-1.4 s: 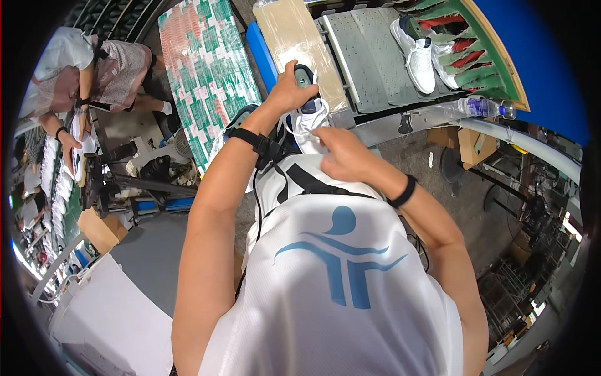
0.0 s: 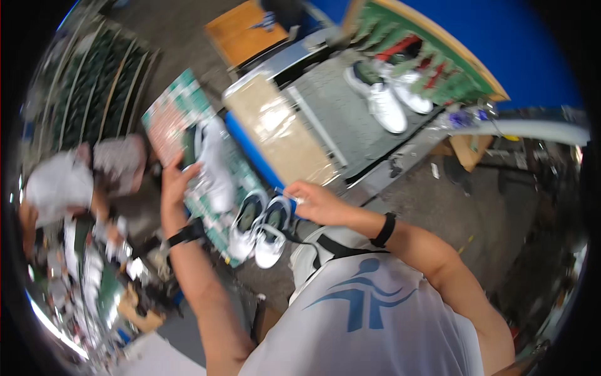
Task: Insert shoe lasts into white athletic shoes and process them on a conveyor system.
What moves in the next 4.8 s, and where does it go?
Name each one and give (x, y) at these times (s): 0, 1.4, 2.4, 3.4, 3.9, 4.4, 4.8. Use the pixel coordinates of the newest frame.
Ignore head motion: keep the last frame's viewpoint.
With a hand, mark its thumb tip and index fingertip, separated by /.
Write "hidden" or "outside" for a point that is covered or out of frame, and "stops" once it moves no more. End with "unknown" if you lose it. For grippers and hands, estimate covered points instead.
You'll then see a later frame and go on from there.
white athletic shoe: (212, 162) (188, 171) stops
white athletic shoe: (377, 97) (298, 194) (294, 198) (297, 198) (296, 198) (295, 194) (298, 191)
small white-handled lace hook: (296, 199) (348, 200) (321, 225) (320, 209) (335, 206) (348, 203) (358, 201)
left hand: (200, 168)/(193, 151) (310, 195)/(279, 175) (295, 180)/(282, 146) (295, 179)/(279, 149) (295, 178)/(280, 149) (298, 179)/(281, 151) (314, 182)/(273, 168)
right hand: (296, 208)/(287, 195) (349, 209)/(340, 191) (325, 234)/(308, 222) (337, 222)/(321, 205) (338, 226)/(321, 209) (314, 235)/(298, 221) (357, 208)/(352, 195)

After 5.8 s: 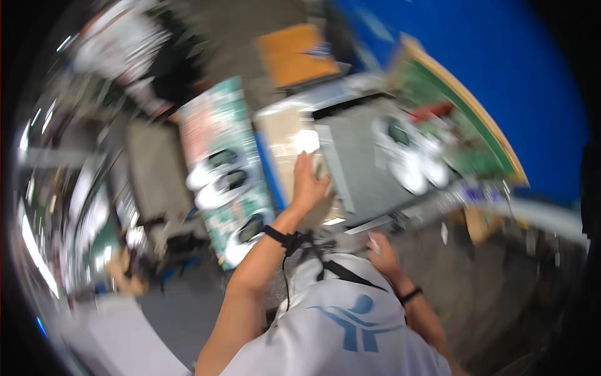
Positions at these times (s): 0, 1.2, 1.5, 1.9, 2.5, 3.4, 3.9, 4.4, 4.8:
white athletic shoe: (400, 156) (309, 225) (302, 233) (304, 225) (310, 223) (309, 219) (296, 223) (284, 208) (214, 171)
small white-handled lace hook: (374, 244) (345, 241) (344, 238) hidden hidden (342, 231) (344, 236) (340, 239) (341, 252)
left hand: (327, 175)/(311, 152) (317, 231)/(303, 209) (292, 219)/(288, 221) (313, 207)/(300, 179) (319, 199)/(302, 176) (320, 201)/(300, 175) (299, 207)/(286, 188) (276, 203)/(266, 187) (225, 164)/(217, 140)
right hand: (370, 251)/(372, 234) (342, 246)/(342, 227) (319, 254)/(310, 234) (313, 249)/(307, 228) (336, 253)/(328, 233) (322, 253)/(311, 236) (341, 246)/(340, 230) (334, 250)/(332, 235) (344, 259)/(347, 243)

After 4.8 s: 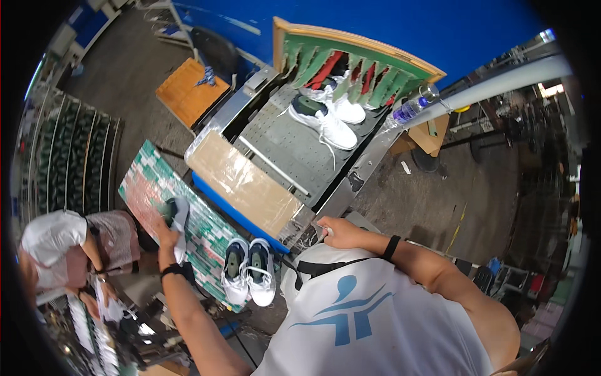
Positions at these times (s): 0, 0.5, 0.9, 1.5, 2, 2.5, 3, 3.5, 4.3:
white athletic shoe: (177, 226) (174, 213) stops
white athletic shoe: (324, 121) (336, 116) (321, 139) (274, 231) (267, 227) (268, 227) (272, 228) (273, 225) (275, 222)
small white-handled lace hook: (324, 230) (364, 208) (374, 200) (288, 229) hidden hidden hidden hidden (313, 229)
left hand: (183, 215)/(165, 198) (339, 118)/(309, 121) (295, 152)/(294, 147) (269, 239)/(262, 228) (268, 211)/(246, 185) (276, 212)/(256, 181) (280, 215)/(257, 182) (278, 214)/(256, 185) (286, 216)/(253, 197)
right hand: (330, 235)/(324, 220) (364, 215)/(360, 200) (371, 208)/(367, 195) (307, 241)/(289, 227) (286, 255)/(274, 240) (296, 256)/(279, 247) (308, 234)/(292, 220) (314, 239)/(297, 228) (313, 236)/(301, 220)

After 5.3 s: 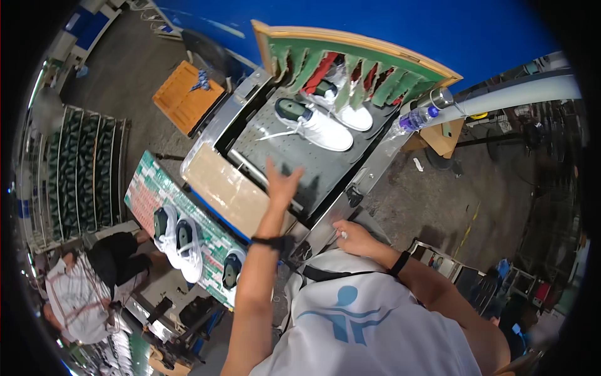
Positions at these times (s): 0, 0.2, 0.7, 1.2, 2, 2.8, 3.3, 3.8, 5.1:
white athletic shoe: (315, 125) (310, 125) (259, 199) (260, 265) (260, 258) (266, 252) (267, 253) (263, 253) (213, 268)
small white-handled lace hook: (342, 233) (363, 225) (349, 224) (295, 244) (293, 244) (312, 240) (306, 252) (300, 262) (344, 229)
left hand: (287, 174)/(259, 162) (317, 119)/(291, 134) (259, 203)/(247, 189) (274, 267)/(270, 257) (262, 232)/(242, 209) (260, 222)/(242, 209) (261, 224)/(242, 208) (263, 225)/(233, 221) (221, 270)/(201, 258)
right hand: (338, 242)/(335, 228) (360, 232)/(358, 216) (350, 232)/(343, 217) (291, 269)/(272, 257) (282, 265)/(266, 256) (305, 262)/(288, 251) (316, 268)/(296, 256) (306, 266)/(288, 255) (345, 234)/(339, 220)

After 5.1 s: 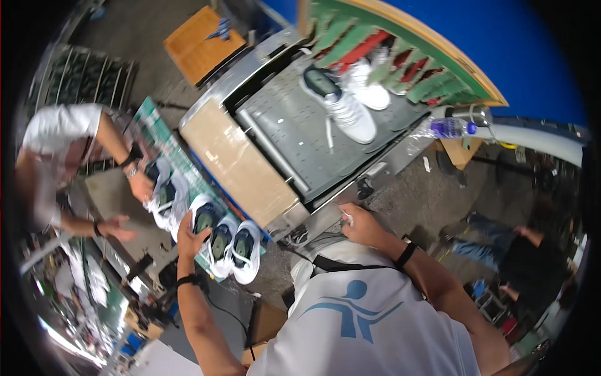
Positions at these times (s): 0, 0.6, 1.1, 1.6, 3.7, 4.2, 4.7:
white athletic shoe: (201, 228) (195, 215) stops
white athletic shoe: (339, 103) (349, 100) (268, 215) (247, 247) (265, 223) (268, 220) (268, 219)
small white-handled lace hook: (347, 218) (376, 203) (343, 219) (294, 225) (311, 222) (314, 219) (306, 220)
left hand: (209, 229)/(190, 213) (349, 100)/(316, 98) (278, 209)/(257, 195) (237, 221)/(238, 218) (261, 195)/(242, 170) stops
right hand: (347, 224)/(344, 207) (373, 214)/(371, 194) (344, 226)/(340, 208) (279, 249)/(260, 236) (301, 244)/(285, 227) (303, 239)/(285, 223) (305, 240)/(286, 225)

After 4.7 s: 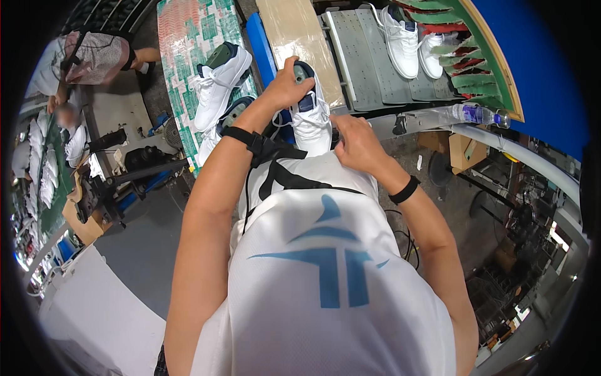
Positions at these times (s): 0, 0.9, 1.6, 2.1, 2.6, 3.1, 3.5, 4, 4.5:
white athletic shoe: (220, 85) (220, 85) (220, 85) (201, 57) (200, 48) stops
white athletic shoe: (309, 109) (309, 103) (305, 106) (307, 111) (307, 104) (225, 65) (214, 73) stops
white athletic shoe: (401, 41) (401, 41) (401, 41) (401, 41) (401, 41) (401, 41) (401, 41) (383, 44) (298, 106)
small white-handled lace hook: (359, 117) (344, 113) (327, 139) (347, 131) (370, 134) (369, 158) (366, 149) (390, 179) (358, 136)
left hand: (312, 81)/(294, 57) (314, 83)/(296, 59) (268, 75)/(243, 48) (201, 67)/(189, 49) (324, 121)/(294, 90) (223, 79)/(221, 53) (310, 66)/(300, 40) (385, 38)/(368, 32) (310, 118)/(289, 97)
right hand: (343, 142)/(332, 118) (320, 139)/(310, 124) (331, 141)/(319, 120) (339, 139)/(341, 108) (377, 127)/(358, 109) (367, 145)/(360, 131) (367, 153)/(362, 138) (392, 167)/(380, 160) (354, 145)/(349, 122)

